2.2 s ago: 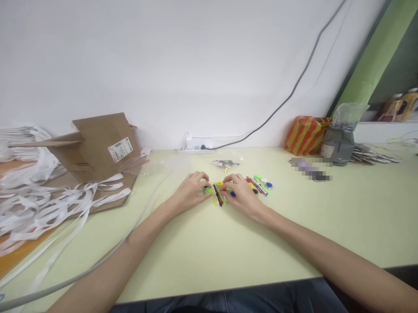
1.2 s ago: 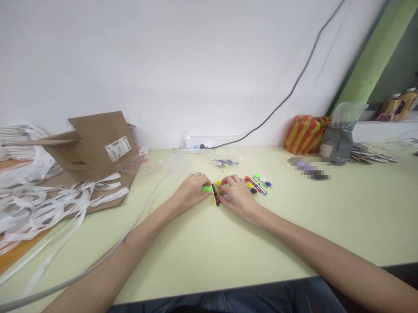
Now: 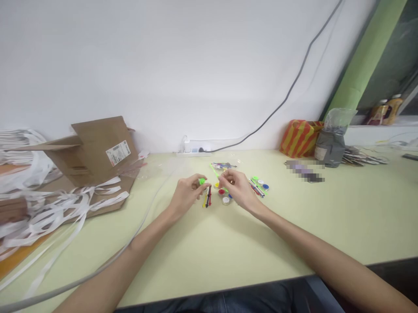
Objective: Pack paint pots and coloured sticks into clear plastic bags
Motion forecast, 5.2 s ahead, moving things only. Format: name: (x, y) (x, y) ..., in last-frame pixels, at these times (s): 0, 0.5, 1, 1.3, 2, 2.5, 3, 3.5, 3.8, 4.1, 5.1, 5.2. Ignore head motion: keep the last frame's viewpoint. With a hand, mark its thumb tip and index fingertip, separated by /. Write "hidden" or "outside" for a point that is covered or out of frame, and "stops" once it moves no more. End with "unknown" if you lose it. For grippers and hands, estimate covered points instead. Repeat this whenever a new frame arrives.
green paint pot: (202, 182) (213, 184) (212, 187) (212, 187) (205, 177) stops
green plastic stick: (215, 171) (210, 187) (209, 191) (208, 190) (207, 175) stops
black paint pot: hidden hidden hidden hidden (204, 189) (204, 189) (204, 189) (196, 175) (198, 178) stops
black plastic stick: (208, 197) (208, 197) (208, 197) (208, 197) (208, 197) (208, 197) (208, 197) (208, 197) (208, 197) (210, 195) (206, 190) (206, 177)
left hand: (211, 183)/(208, 183) (218, 189)/(221, 182) (218, 190)/(221, 186) (216, 190)/(219, 187) (202, 179)/(201, 170) (191, 185)/(194, 182) (192, 180)/(195, 178) (201, 181)/(203, 170) (200, 181)/(200, 178) (199, 185)/(200, 183) (200, 183)/(198, 183) (203, 182)/(198, 183)
right hand: (219, 179)/(221, 184) (218, 181)/(218, 186) (217, 183)/(219, 188) (218, 184)/(219, 189) (224, 175)/(222, 176) (212, 175)/(209, 173) (205, 182)/(204, 182) (199, 177)/(200, 177) (213, 184)/(210, 186) (214, 194)/(212, 195) (209, 187)/(209, 188) (209, 178)/(209, 178)

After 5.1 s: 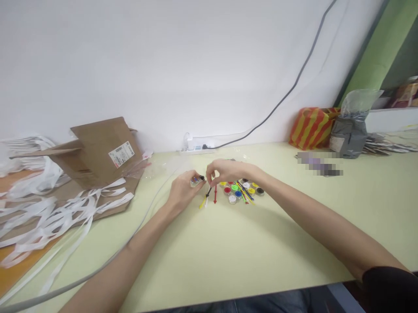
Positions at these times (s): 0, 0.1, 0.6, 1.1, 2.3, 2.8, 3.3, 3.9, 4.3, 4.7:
black paint pot: (202, 178) (203, 178) (206, 174) (204, 172) (197, 172) (187, 177) (187, 186) (192, 184) hidden hidden
black plastic stick: (208, 191) (208, 177) (199, 171) (195, 171) (193, 171) (193, 177) (189, 187) (194, 184) hidden hidden
yellow paint pot: (223, 184) (223, 184) (223, 184) (223, 184) (223, 184) (223, 182) (222, 180) (206, 177) (197, 174) (193, 171)
left hand: (204, 182)/(201, 181) (206, 181)/(202, 182) (211, 176)/(210, 176) (206, 175)/(208, 181) (203, 175)/(199, 169) (196, 179)/(191, 178) (192, 189)/(190, 186) (206, 184)/(206, 181) (197, 179)/(197, 179) (193, 175)/(193, 177)
right hand: (213, 186)/(213, 187) (212, 176)/(212, 177) (207, 170)/(207, 171) (208, 171)/(205, 171) (206, 176)/(201, 167) (216, 177)/(211, 180) (225, 182)/(222, 184) (208, 176)/(206, 178) (212, 187)/(211, 191) (205, 192)/(204, 195)

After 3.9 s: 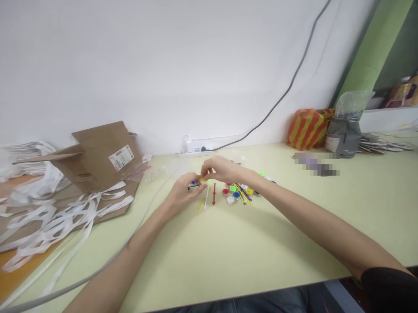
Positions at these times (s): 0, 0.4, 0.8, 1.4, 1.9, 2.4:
yellow paint pot: (204, 178) (195, 176) (191, 172) (199, 173) stops
yellow plastic stick: (201, 205) (201, 205) (199, 200) (201, 171) (196, 170) (196, 172)
left hand: (205, 186)/(204, 183) (195, 181)/(195, 181) (192, 177)/(192, 179) (202, 179)/(200, 183) (202, 174)/(201, 186) (203, 173)/(203, 185)
right hand: (207, 177)/(204, 179) (211, 188)/(210, 192) (204, 193)/(203, 197) (198, 169)/(202, 168) (203, 170)/(200, 170) (202, 171)/(201, 173)

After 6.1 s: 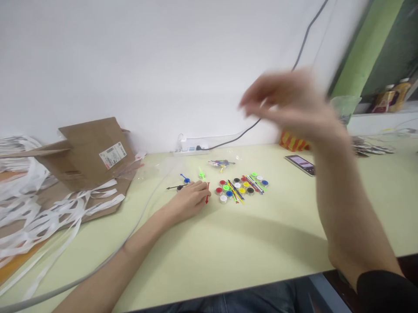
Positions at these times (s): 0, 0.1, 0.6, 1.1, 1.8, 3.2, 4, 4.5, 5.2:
red paint pot: (219, 191) (219, 191) (218, 190) (197, 179) (196, 179) (192, 172) stops
red plastic stick: (208, 193) (208, 193) (208, 193) (208, 193) (205, 184) (184, 170) (184, 172) stops
left hand: (206, 196)/(208, 203) (205, 195)/(209, 201) (202, 188)/(207, 190) (200, 182)/(199, 185) (197, 182)/(192, 191) (199, 174)/(191, 194) (198, 173)/(193, 194) (198, 174)/(198, 187) (199, 175)/(197, 186)
right hand: (238, 120)/(233, 121) (228, 167)/(226, 165) (222, 188)/(219, 191) (204, 174)/(199, 173) (212, 182)/(212, 183) (198, 172)/(194, 172) (197, 173)/(193, 172) (199, 172)/(193, 175) (200, 168)/(194, 169)

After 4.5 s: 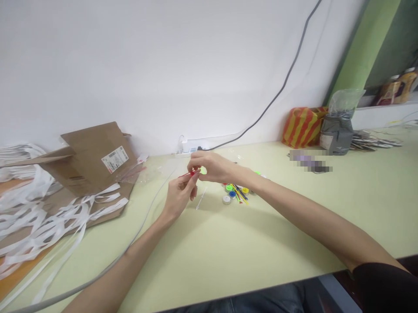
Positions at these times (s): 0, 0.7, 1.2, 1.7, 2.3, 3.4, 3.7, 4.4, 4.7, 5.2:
red paint pot: (193, 172) (194, 174) (195, 177) (197, 178) (195, 175) (210, 175) stops
red plastic stick: (187, 174) (188, 174) (190, 175) (191, 177) (190, 174) (209, 173) stops
left hand: (199, 175)/(200, 188) (200, 176)/(199, 187) (201, 179)/(195, 192) (203, 181)/(198, 192) (201, 180)/(197, 190) (177, 186)/(186, 187) (175, 188)/(180, 193) (187, 186)/(188, 193) (196, 189)/(202, 193) (201, 186)/(207, 184)
right hand: (200, 173)/(195, 176) (201, 169)/(196, 170) (203, 171)/(198, 176) (203, 175)/(201, 180) (197, 177)/(195, 177) (217, 166)/(210, 166) (219, 167)/(212, 166) (225, 184)/(223, 182) (223, 184)/(221, 185) (225, 182)/(222, 184)

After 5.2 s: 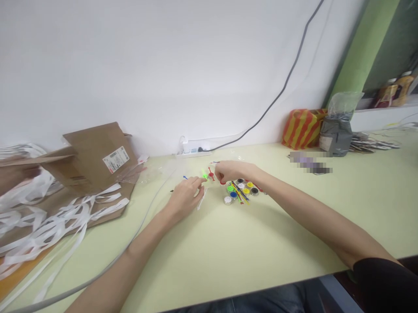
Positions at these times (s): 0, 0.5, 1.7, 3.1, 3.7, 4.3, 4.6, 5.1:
white paint pot: (228, 200) (224, 198) (191, 178) (191, 172) (195, 172) (202, 172) (207, 184) hidden
white plastic stick: (202, 199) (202, 199) (202, 208) (191, 171) (195, 173) (199, 175) (201, 190) hidden
left hand: (202, 186)/(208, 184) (202, 188)/(207, 190) (196, 179)/(193, 180) (194, 170)/(196, 177) (193, 171)/(200, 177) (176, 165)/(185, 167) (171, 177)/(176, 174) (175, 182)/(176, 177)
right hand: (226, 182)/(223, 185) (227, 201)/(226, 200) (207, 203)/(206, 206) (193, 172)/(193, 174) (198, 176)/(197, 176) (202, 174)/(201, 172) (207, 190)/(204, 189) (208, 195)/(205, 195)

